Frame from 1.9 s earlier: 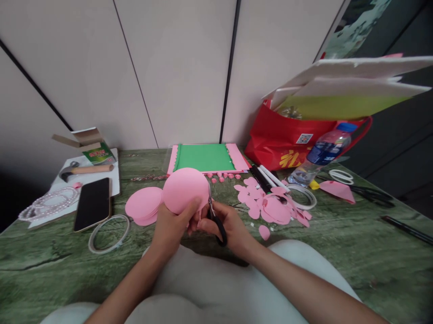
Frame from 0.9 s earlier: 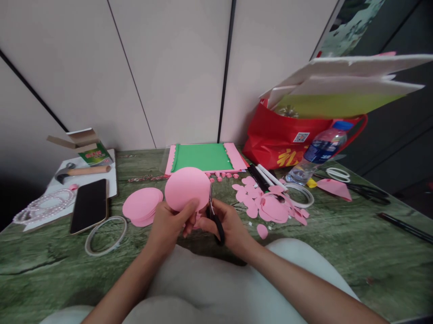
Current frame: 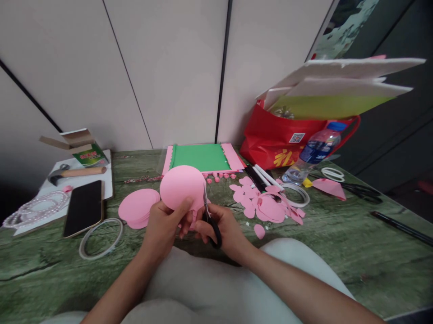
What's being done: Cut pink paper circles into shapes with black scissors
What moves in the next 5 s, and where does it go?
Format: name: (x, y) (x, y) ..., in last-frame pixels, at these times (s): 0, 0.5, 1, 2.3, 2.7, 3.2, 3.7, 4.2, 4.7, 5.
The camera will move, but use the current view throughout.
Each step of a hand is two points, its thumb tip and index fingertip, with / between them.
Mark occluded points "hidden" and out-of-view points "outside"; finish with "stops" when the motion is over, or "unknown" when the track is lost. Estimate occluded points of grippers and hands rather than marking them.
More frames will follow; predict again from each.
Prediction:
pink paper circle: (183, 188) (187, 190) (186, 188) (189, 189) (188, 186) (190, 190) (190, 188) (190, 184) (191, 192) (191, 190)
left hand: (192, 199)/(191, 218) (197, 205)/(189, 225) (195, 202)/(184, 222) (197, 205)/(189, 223) (196, 201)/(194, 216) (198, 204)/(190, 222) (196, 203)/(188, 218) (192, 198)/(191, 211) (198, 206)/(191, 222) (198, 205)/(190, 220)
right hand: (192, 225)/(200, 225) (193, 226)/(201, 216) (192, 224)/(203, 222) (192, 226)/(202, 217) (194, 221)/(202, 223) (192, 227)/(204, 215) (194, 224)/(203, 215) (194, 223)/(202, 220) (192, 228)/(203, 215) (192, 228)/(202, 214)

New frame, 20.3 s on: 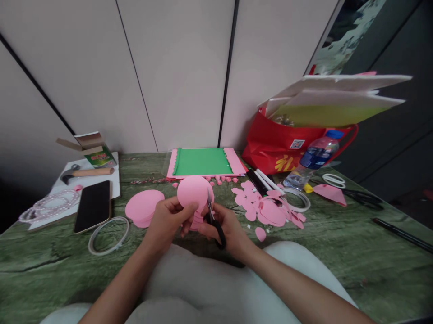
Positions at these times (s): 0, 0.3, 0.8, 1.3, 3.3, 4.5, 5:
black-handled scissors: (212, 220) (213, 218) (209, 223) (210, 224) (204, 218) (203, 216) (207, 219)
right hand: (196, 231)/(204, 218) (196, 229)/(203, 219) (194, 233)/(201, 224) (192, 238)/(200, 219) (188, 227)/(194, 217) (186, 227)/(194, 215) (190, 230)/(197, 219)

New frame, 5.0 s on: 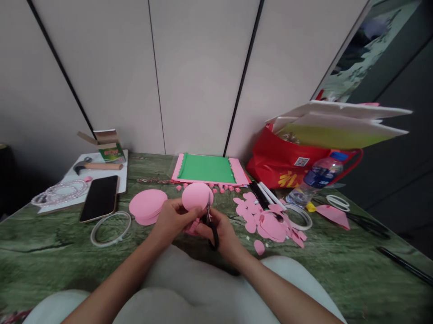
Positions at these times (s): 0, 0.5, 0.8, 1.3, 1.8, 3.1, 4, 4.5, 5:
left hand: (203, 210)/(199, 216) (202, 208)/(196, 217) (204, 207)/(198, 221) (204, 208)/(198, 220) (202, 205)/(196, 217) (202, 206)/(195, 216) (203, 206)/(197, 222) (207, 211)/(201, 225) (205, 209)/(201, 221)

